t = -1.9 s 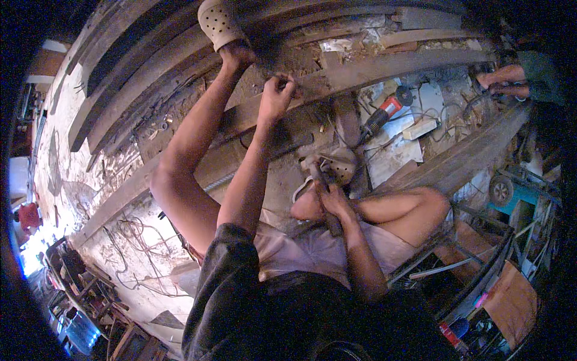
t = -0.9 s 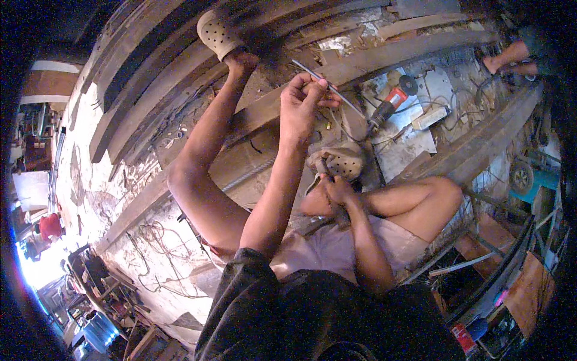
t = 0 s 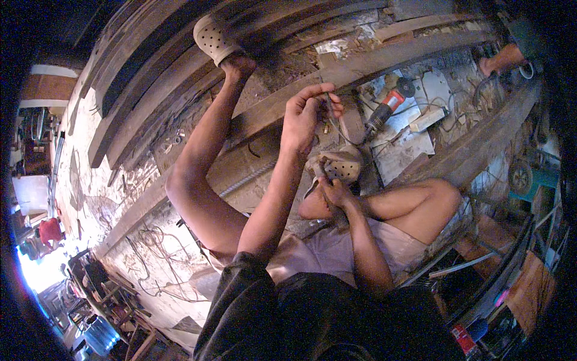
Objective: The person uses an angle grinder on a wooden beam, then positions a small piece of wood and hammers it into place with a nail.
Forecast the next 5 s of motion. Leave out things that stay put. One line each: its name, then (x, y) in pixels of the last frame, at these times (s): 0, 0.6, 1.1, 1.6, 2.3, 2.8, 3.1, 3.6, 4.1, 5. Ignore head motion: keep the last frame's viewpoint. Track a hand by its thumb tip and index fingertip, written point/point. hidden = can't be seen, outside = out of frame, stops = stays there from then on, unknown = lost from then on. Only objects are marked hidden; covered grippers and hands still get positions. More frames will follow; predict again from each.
wooden-handled adze hammer: (327, 185) (329, 191) (327, 194) (332, 182) (363, 92) (369, 82) (359, 94) (386, 122) (388, 127) (384, 89)
thin metal rod: (326, 97) (307, 62) (312, 78) (323, 77) hidden hidden hidden (311, 68) (324, 76) hidden
left hand: (324, 101)/(328, 86) (314, 65)/(310, 66) (320, 79)/(317, 77) (322, 85)/(324, 75) (321, 87)/(328, 73) (323, 90)/(329, 77) (325, 88)/(331, 75) (313, 70)/(312, 69) (322, 82)/(324, 73) (323, 88)/(330, 73)
right hand: (320, 178)/(327, 173) (319, 181)/(324, 197) (320, 184)/(325, 196) (329, 176)/(336, 178) (350, 102)/(369, 100) (353, 99)/(372, 94) (349, 107)/(365, 107) (377, 141)/(385, 151) (379, 148)/(385, 157) (351, 110)/(366, 104)

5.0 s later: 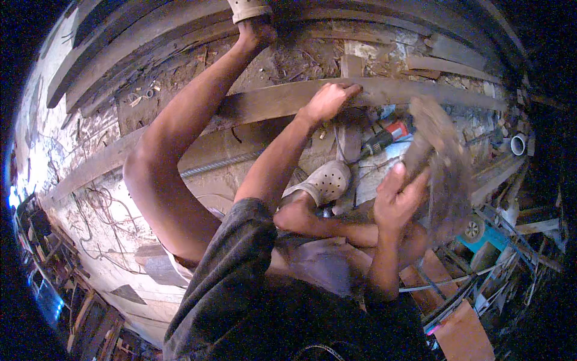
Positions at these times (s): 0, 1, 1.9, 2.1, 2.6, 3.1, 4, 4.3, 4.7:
wooden-handled adze hammer: (426, 153) (430, 157) (394, 169) (391, 175) (407, 170) (399, 152) (413, 162) (403, 172) (395, 181)
thin metal rod: hidden hidden (322, 59) (343, 79) hidden hidden hidden (352, 77) (356, 94)
left hand: (343, 98)/(359, 86) (345, 100)/(356, 89) (339, 65)/(334, 69) (346, 84)/(340, 82) (337, 104)/(354, 90) (347, 101)/(358, 91) (357, 85)/(357, 77) (352, 85)/(350, 77) (342, 99)/(351, 87)
right hand: (386, 159)/(396, 152) (384, 158)/(398, 153) (381, 184)/(394, 179) (377, 190)/(384, 191) (379, 179)/(394, 172) (378, 158)/(388, 155) (393, 177)/(406, 171) (385, 187)/(391, 189) (379, 195)/(380, 200)

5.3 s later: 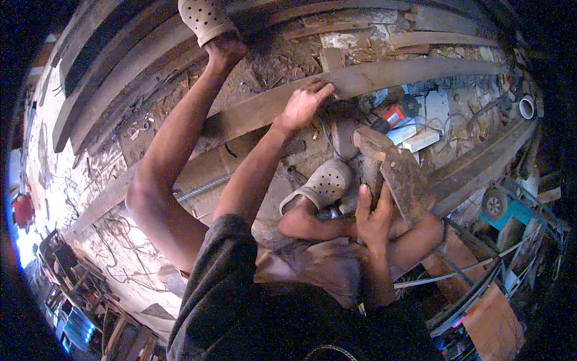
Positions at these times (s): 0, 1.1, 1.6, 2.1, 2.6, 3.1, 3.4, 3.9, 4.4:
wooden-handled adze hammer: (379, 167) (407, 145) (363, 125) (408, 164) (392, 176) (423, 166) (367, 144) (378, 132) (402, 146)
thin metal rod: hidden hidden hidden hidden (321, 65) (342, 85) (352, 95) (343, 91) (346, 90)
left hand: (316, 100)/(330, 85) (326, 96)/(339, 82) (327, 97)/(338, 82) (308, 60)/(302, 52) (325, 79)/(322, 73) (321, 104)/(337, 87) (328, 102)/(337, 88) (321, 100)/(333, 86) (327, 103)/(336, 88)
right hand: (363, 188)/(381, 169) (373, 162)/(386, 150) (354, 155)/(370, 142) (389, 185)/(404, 175) (377, 194)/(389, 186) (379, 175)/(396, 162) (351, 153)/(363, 153) (355, 147)/(371, 141) (369, 157)/(387, 144)

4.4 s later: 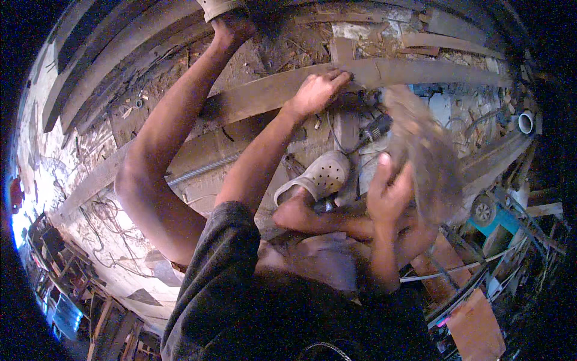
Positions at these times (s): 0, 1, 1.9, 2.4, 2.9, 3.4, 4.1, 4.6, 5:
wooden-handled adze hammer: (413, 149) (393, 169) (379, 138) (392, 146) (428, 173) (395, 150) (403, 160) (414, 173) (409, 178)
thin metal rod: (356, 84) (336, 77) (351, 85) (353, 90) (358, 87) (355, 90) (351, 87) (346, 91) (350, 82)
left hand: (335, 94)/(346, 80) (329, 85)/(334, 73) (334, 92)/(347, 77) (334, 89)/(344, 78) (339, 90)/(347, 80) (329, 93)/(349, 74) (337, 88)/(345, 78) stops
right hand: (379, 157)/(397, 145) (376, 186)/(387, 181) (364, 156)/(374, 150) (365, 155)/(385, 145) (383, 167)/(398, 155) (370, 155)/(384, 145) (369, 161)/(385, 151) (385, 176)/(404, 166) (388, 191)/(385, 196)

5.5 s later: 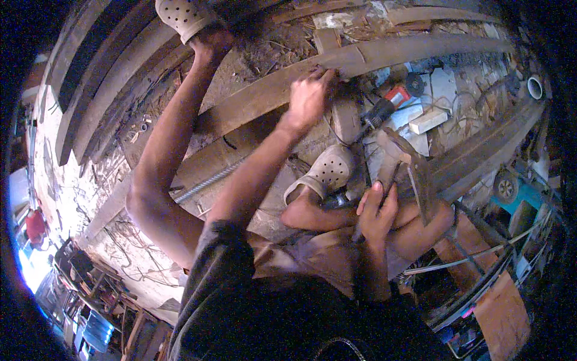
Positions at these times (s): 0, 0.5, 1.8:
wooden-handled adze hammer: (392, 167) (395, 186) (287, 198)
thin metal rod: (330, 57) (330, 41) (208, 63)
left hand: (322, 80)/(329, 70) (336, 51)/(331, 46) (212, 65)/(212, 64)
right hand: (377, 184)/(373, 190) (378, 203)/(373, 208) (289, 206)/(296, 200)

